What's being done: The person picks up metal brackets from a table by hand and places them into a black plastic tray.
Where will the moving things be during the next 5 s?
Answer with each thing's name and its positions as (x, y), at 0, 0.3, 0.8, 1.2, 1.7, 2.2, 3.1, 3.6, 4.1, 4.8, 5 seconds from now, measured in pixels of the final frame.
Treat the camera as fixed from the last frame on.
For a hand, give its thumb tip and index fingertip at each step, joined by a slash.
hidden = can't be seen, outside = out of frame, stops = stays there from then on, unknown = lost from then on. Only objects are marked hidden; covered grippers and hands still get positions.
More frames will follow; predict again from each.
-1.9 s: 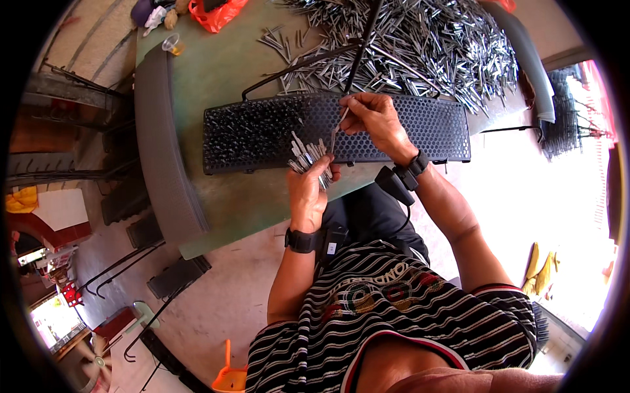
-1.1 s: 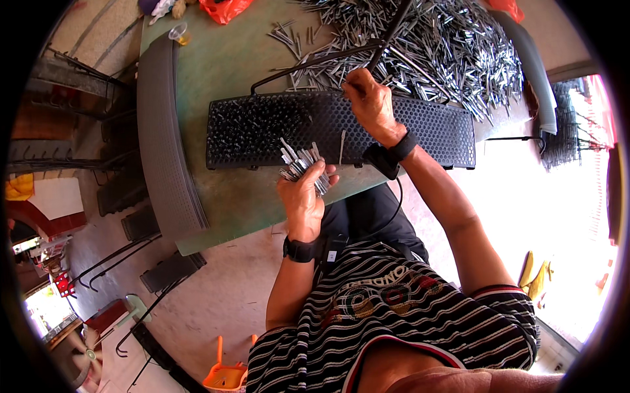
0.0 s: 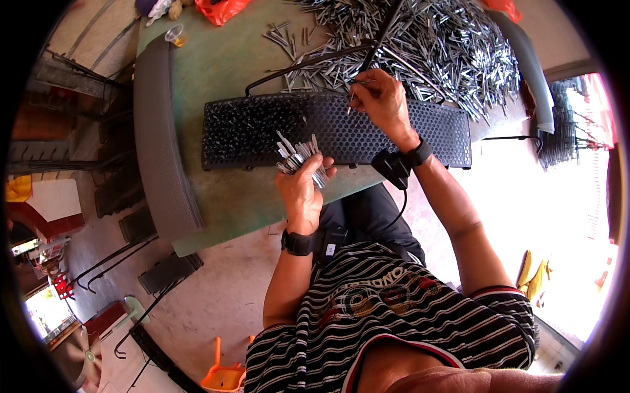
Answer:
thin metal bracket: (350, 103) (347, 91) hidden hidden hidden hidden hidden hidden hidden hidden hidden
thin metal bracket: hidden hidden hidden (334, 109) (329, 96) hidden hidden hidden hidden hidden hidden
right hand: (356, 86)/(358, 82) (351, 87)/(354, 82) (346, 93)/(347, 91) (338, 105)/(338, 100) (335, 94)/(335, 88) (326, 125)/(326, 127) (321, 137)/(321, 136) (328, 101)/(327, 96) (323, 123)/(324, 125) (321, 109)/(321, 104) (321, 114)/(320, 109)

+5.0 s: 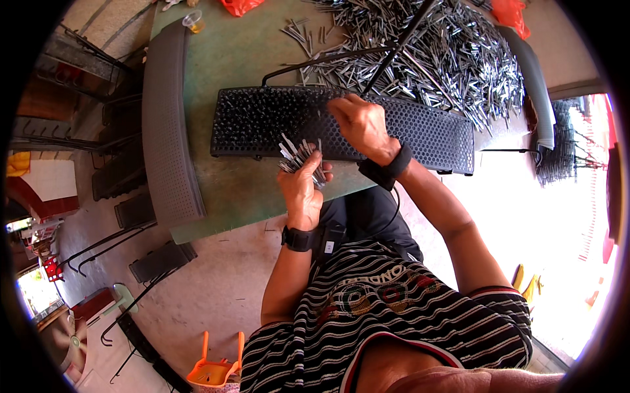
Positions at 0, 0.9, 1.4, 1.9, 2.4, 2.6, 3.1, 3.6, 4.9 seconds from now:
bunch of thin metal brackets: (300, 158) (296, 160) (298, 162) (294, 163) (298, 165) (299, 167) (295, 168) (292, 166) (300, 174)
left hand: (318, 151)/(312, 147) (314, 156)/(309, 150) (317, 160)/(311, 151) (311, 158)/(307, 155) (316, 161)/(312, 160) (317, 165)/(314, 160) (311, 165)/(307, 156) (308, 161)/(304, 154) (316, 173)/(315, 165)
right hand: (333, 110)/(334, 105) (316, 115)/(318, 111) (327, 111)/(328, 104) (318, 120)/(314, 116) (323, 117)/(321, 115) (317, 119)/(321, 115) (316, 114)/(321, 105) (313, 141)/(314, 136) (320, 108)/(321, 106)

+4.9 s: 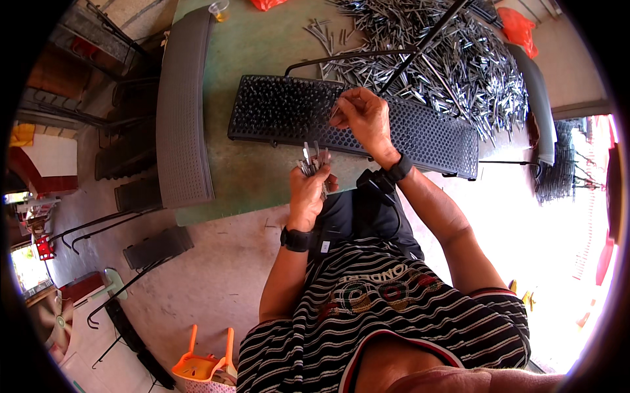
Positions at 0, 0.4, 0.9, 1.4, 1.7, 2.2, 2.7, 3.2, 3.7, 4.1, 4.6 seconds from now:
bunch of thin metal brackets: (313, 164) (307, 165) (315, 166) (304, 166) (301, 166) (300, 165) (298, 166) (299, 164) (300, 163) (298, 164) (309, 160)
left hand: (329, 165)/(329, 157) (322, 165)/(322, 157) (332, 166)/(330, 162) (321, 162)/(320, 160) (317, 160)/(316, 159) (315, 160)/(315, 158) (311, 160)/(313, 159) (313, 157)/(314, 157) (313, 157)/(313, 155) (311, 162)/(311, 155) (327, 159)/(323, 153)
right hand: (340, 101)/(340, 100) (328, 115)/(331, 112) (323, 133)/(326, 129) (326, 118)/(326, 113) (321, 122)/(320, 115) (321, 125)/(320, 118) (321, 123)/(322, 116) (320, 140)/(325, 135) (321, 136)/(323, 137) (320, 122)/(323, 117) (330, 138)/(333, 138)

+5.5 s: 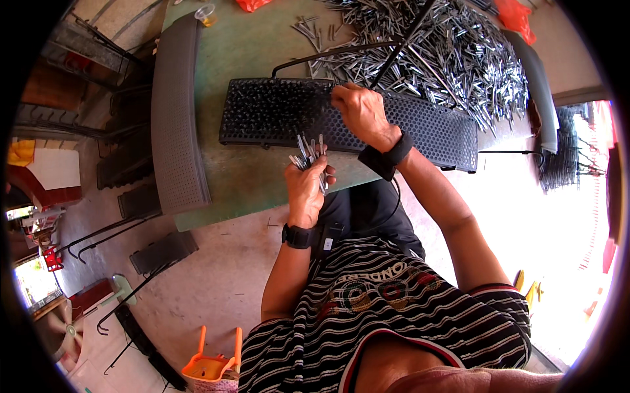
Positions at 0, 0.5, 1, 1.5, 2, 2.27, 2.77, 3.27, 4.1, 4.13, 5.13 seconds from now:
bunch of thin metal brackets: (309, 156) (316, 156) (312, 157) (319, 158) (315, 159) (322, 161) (315, 162) (323, 160) (304, 163) stops
left hand: (326, 156)/(324, 148) (333, 155)/(330, 144) (327, 157)/(328, 147) (336, 160)/(338, 151) (332, 161)/(334, 151) (337, 162)/(341, 152) (331, 163)/(334, 153) (337, 161)/(337, 152) (321, 156)/(318, 150) (320, 157)/(316, 152) (316, 159)/(315, 152)
right hand: (337, 102)/(338, 98) (342, 103)/(343, 99) (332, 107)/(334, 103) (345, 101)/(344, 100) (329, 112)/(330, 108) (331, 119)/(332, 119) (332, 110)/(332, 107) (332, 123)/(330, 121) (336, 127)/(336, 120) (337, 122)/(339, 114) (330, 112)/(333, 105)

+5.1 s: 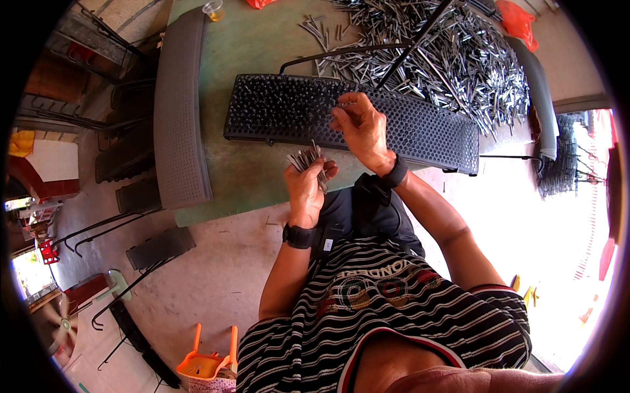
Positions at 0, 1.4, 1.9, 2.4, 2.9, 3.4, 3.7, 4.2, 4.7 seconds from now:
bunch of thin metal brackets: (307, 161) (305, 164) (300, 165) (299, 163) (310, 157) (328, 146) (327, 145) (336, 132) (337, 131)
left hand: (321, 157)/(319, 151) (321, 159)/(318, 153) (315, 159)/(312, 152) (313, 161)/(311, 151) (327, 155)/(322, 147) (342, 145)/(339, 134) (342, 143)/(339, 135) (351, 130)/(348, 122) (352, 129)/(349, 119)
right hand: (336, 111)/(340, 104) (334, 113)/(335, 108) (320, 130)/(325, 123) (329, 118)/(330, 114) (329, 139)/(333, 136) (376, 88)/(378, 83) (368, 92)/(369, 88) (366, 114)/(365, 115) (383, 88)/(385, 84)

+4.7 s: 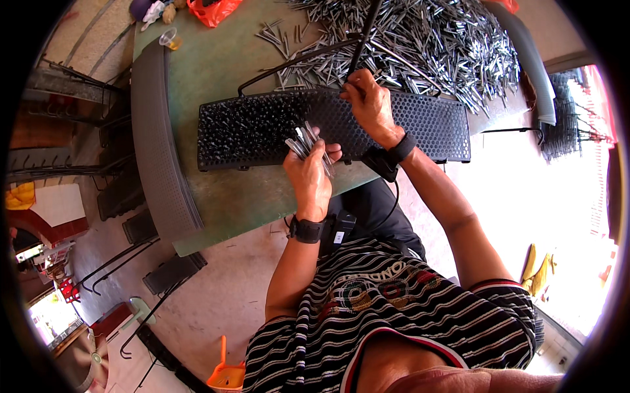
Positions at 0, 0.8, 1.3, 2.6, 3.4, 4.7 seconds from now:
bunch of thin metal brackets: (306, 144) (319, 149) (308, 152) (298, 158) stops
left hand: (321, 139)/(317, 129) (336, 149)/(333, 140) (321, 152)/(318, 143) (311, 157)/(304, 148) (316, 154)/(309, 147) (307, 154)/(307, 148)
right hand: (349, 87)/(351, 82) (355, 93)/(356, 86) (349, 89)/(351, 88) (330, 97)/(330, 93) (316, 147)/(318, 148) (327, 104)/(328, 98)

